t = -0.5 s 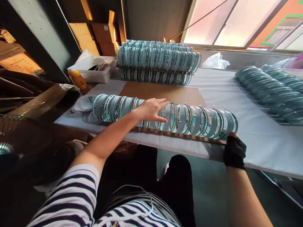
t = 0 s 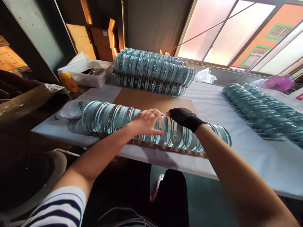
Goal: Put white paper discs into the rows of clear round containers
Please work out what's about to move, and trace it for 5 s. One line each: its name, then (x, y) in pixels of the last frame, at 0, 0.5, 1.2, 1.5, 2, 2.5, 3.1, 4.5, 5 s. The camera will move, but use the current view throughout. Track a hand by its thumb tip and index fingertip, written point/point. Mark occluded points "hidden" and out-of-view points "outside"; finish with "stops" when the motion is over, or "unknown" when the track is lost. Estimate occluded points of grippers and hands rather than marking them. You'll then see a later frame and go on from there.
left hand: (163, 133)/(162, 116) (165, 135)/(163, 119) (161, 128)/(161, 117) (163, 128)/(164, 116) (172, 137)/(173, 118) (172, 136)/(172, 119) (172, 134)/(174, 118) (185, 139)/(189, 122) (198, 145)/(201, 127)
right hand: (170, 114)/(169, 118) (161, 113)/(164, 114) (160, 147)/(161, 147) (164, 146)/(165, 147) (176, 115)/(174, 117) (177, 116)/(177, 115) (176, 150)/(178, 150) (185, 155)/(187, 157) unknown

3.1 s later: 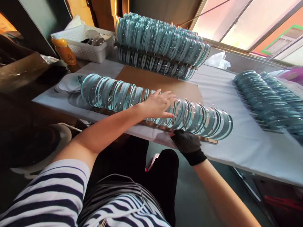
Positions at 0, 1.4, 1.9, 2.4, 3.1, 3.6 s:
left hand: (174, 115)/(179, 99) (187, 120)/(194, 105) (199, 127)/(206, 110) (199, 126)/(205, 110) (217, 131)/(224, 113) (215, 131)/(221, 115)
right hand: (176, 131)/(177, 131) (184, 137)/(185, 139) unknown

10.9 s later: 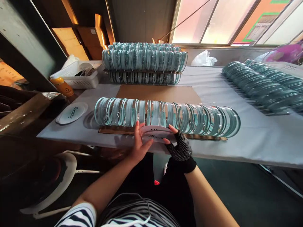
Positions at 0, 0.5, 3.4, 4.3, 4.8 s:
stack of white paper discs: (156, 134) (156, 138) (161, 153) (163, 151) (160, 141)
left hand: (151, 138)/(138, 121) (142, 133)/(146, 126) (159, 155)/(156, 155) (159, 162)/(162, 154) (160, 145)/(159, 138)
right hand: (165, 138)/(168, 126) (167, 139)/(170, 129) (170, 158)/(169, 152) (177, 160)/(170, 151) unknown

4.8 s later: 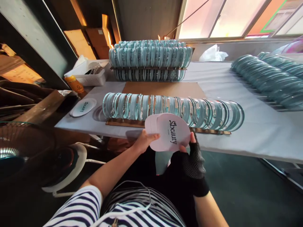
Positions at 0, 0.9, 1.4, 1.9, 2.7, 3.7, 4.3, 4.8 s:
stack of white paper discs: (162, 132) (245, 87) (247, 87) (248, 89) (247, 90) (239, 95) (222, 87) (222, 88)
white paper disc with logo: (173, 132) (268, 138) (248, 126) (235, 124) hidden hidden hidden hidden
white paper disc with logo: hidden hidden hidden hidden hidden outside (243, 130) (229, 123)
left hand: (162, 135)/(161, 130) (242, 86)/(242, 82) (241, 90)/(242, 86) (242, 91)/(242, 86) (243, 93)/(244, 89) (238, 96)/(237, 93) (221, 89)/(218, 84) (220, 89)/(218, 84)

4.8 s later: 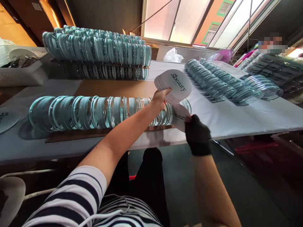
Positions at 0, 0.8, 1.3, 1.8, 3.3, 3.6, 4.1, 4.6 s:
stack of white paper discs: (173, 86) (172, 87) (165, 86) (162, 77) (162, 89) (156, 95) (143, 81) (144, 83)
white paper disc with logo: hidden hidden (185, 85) (183, 127) hidden hidden hidden hidden
white paper disc with logo: hidden hidden hidden hidden (169, 86) (180, 91) (158, 127) (152, 120)
left hand: (172, 88)/(170, 83) (172, 88)/(170, 85) (173, 94)/(172, 92) (160, 80)/(159, 76) (161, 90)/(160, 88) (159, 95)/(159, 94) (143, 84)/(142, 79) (144, 85)/(143, 81)
right hand: (188, 119)/(189, 122) (173, 122)/(168, 123) (191, 99)/(198, 88) (195, 136)/(199, 131) (178, 100)/(187, 90) (186, 106)/(193, 101) (163, 132)/(166, 126) (157, 119)/(159, 119)

